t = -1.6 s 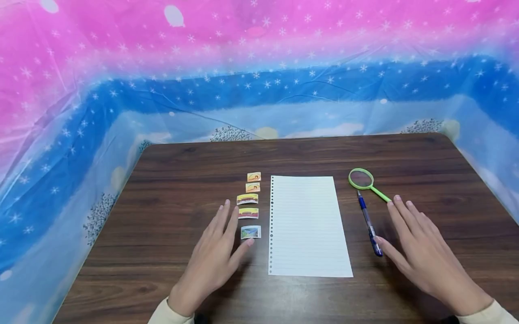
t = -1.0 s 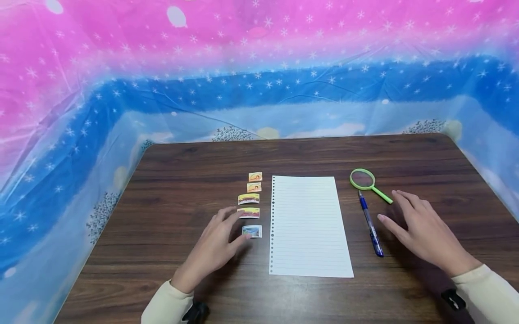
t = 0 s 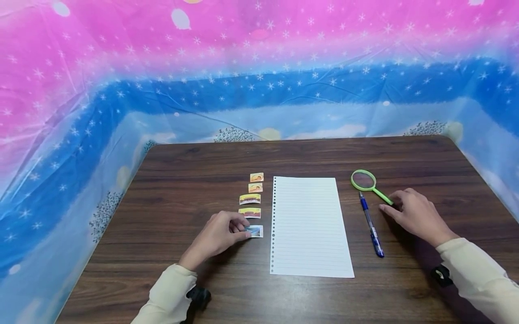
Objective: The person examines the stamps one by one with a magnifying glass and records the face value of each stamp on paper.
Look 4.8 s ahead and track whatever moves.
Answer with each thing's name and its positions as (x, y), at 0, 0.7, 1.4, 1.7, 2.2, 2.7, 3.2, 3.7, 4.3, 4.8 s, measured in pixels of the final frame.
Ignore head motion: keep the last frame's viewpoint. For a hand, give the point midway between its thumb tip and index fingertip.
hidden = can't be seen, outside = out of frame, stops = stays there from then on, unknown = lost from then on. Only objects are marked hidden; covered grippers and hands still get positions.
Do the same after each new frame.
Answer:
green magnifying glass: (371, 185) (370, 185) (368, 184) (357, 185) (332, 191) (305, 203) (289, 213) (278, 222) (269, 229) (270, 228)
right hand: (374, 203) (375, 200) (375, 198) (366, 198) (343, 201) (319, 211) (304, 219) (293, 225) (286, 231) (287, 229)

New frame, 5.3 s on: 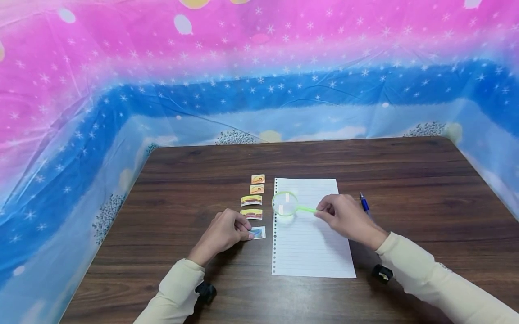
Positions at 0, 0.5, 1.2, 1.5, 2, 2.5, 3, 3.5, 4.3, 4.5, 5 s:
green magnifying glass: (294, 206) (324, 187) (356, 180) (364, 181) (370, 184) stops
blue ballpoint pen: (372, 226) (372, 226) (372, 226) (372, 226) (372, 226) (372, 226) (372, 226) (372, 226) (376, 224) (376, 223) (380, 209)
left hand: (247, 231) (247, 231) (248, 231) (248, 231) (248, 231) (247, 230) (246, 228) (261, 227) (282, 242) (282, 245) (284, 246)
right hand: (309, 211) (337, 195) (365, 190) (373, 192) (377, 195) (377, 196) (377, 191) (364, 198) (359, 212) (359, 211) (360, 201)

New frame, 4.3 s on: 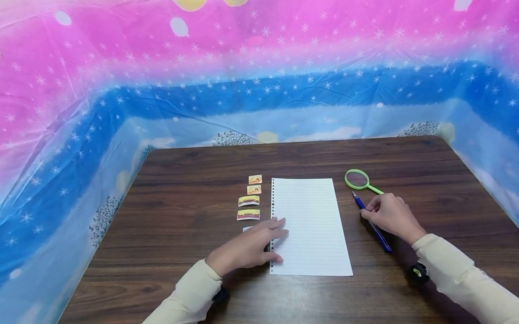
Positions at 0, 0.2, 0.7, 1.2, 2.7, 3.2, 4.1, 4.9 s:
blue ballpoint pen: (371, 222) (372, 221) (375, 208) (369, 198) (353, 184) (348, 180) (339, 173) (316, 182)
right hand: (355, 211) (355, 210) (356, 200) (356, 196) (346, 184) (339, 180) (320, 174) (294, 187)

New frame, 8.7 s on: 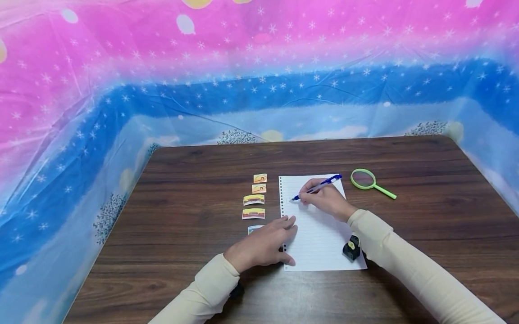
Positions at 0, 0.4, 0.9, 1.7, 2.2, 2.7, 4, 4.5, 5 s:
blue ballpoint pen: (316, 188) (317, 187) (318, 186) (318, 187) (318, 186) (319, 184) (318, 184) (326, 183) (339, 182)
right hand: (294, 194) (294, 194) (296, 192) (295, 193) (295, 192) (297, 190) (297, 190) (302, 187) (313, 188)

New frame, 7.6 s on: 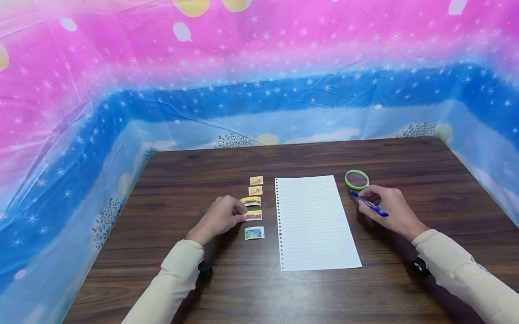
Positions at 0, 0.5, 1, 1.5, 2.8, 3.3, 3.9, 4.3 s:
blue ballpoint pen: (368, 203) (368, 201) (371, 201) (369, 199) (357, 215) stops
right hand: (349, 199) (352, 198) (356, 199) (358, 199) (350, 219) (346, 221) (354, 209) (367, 199)

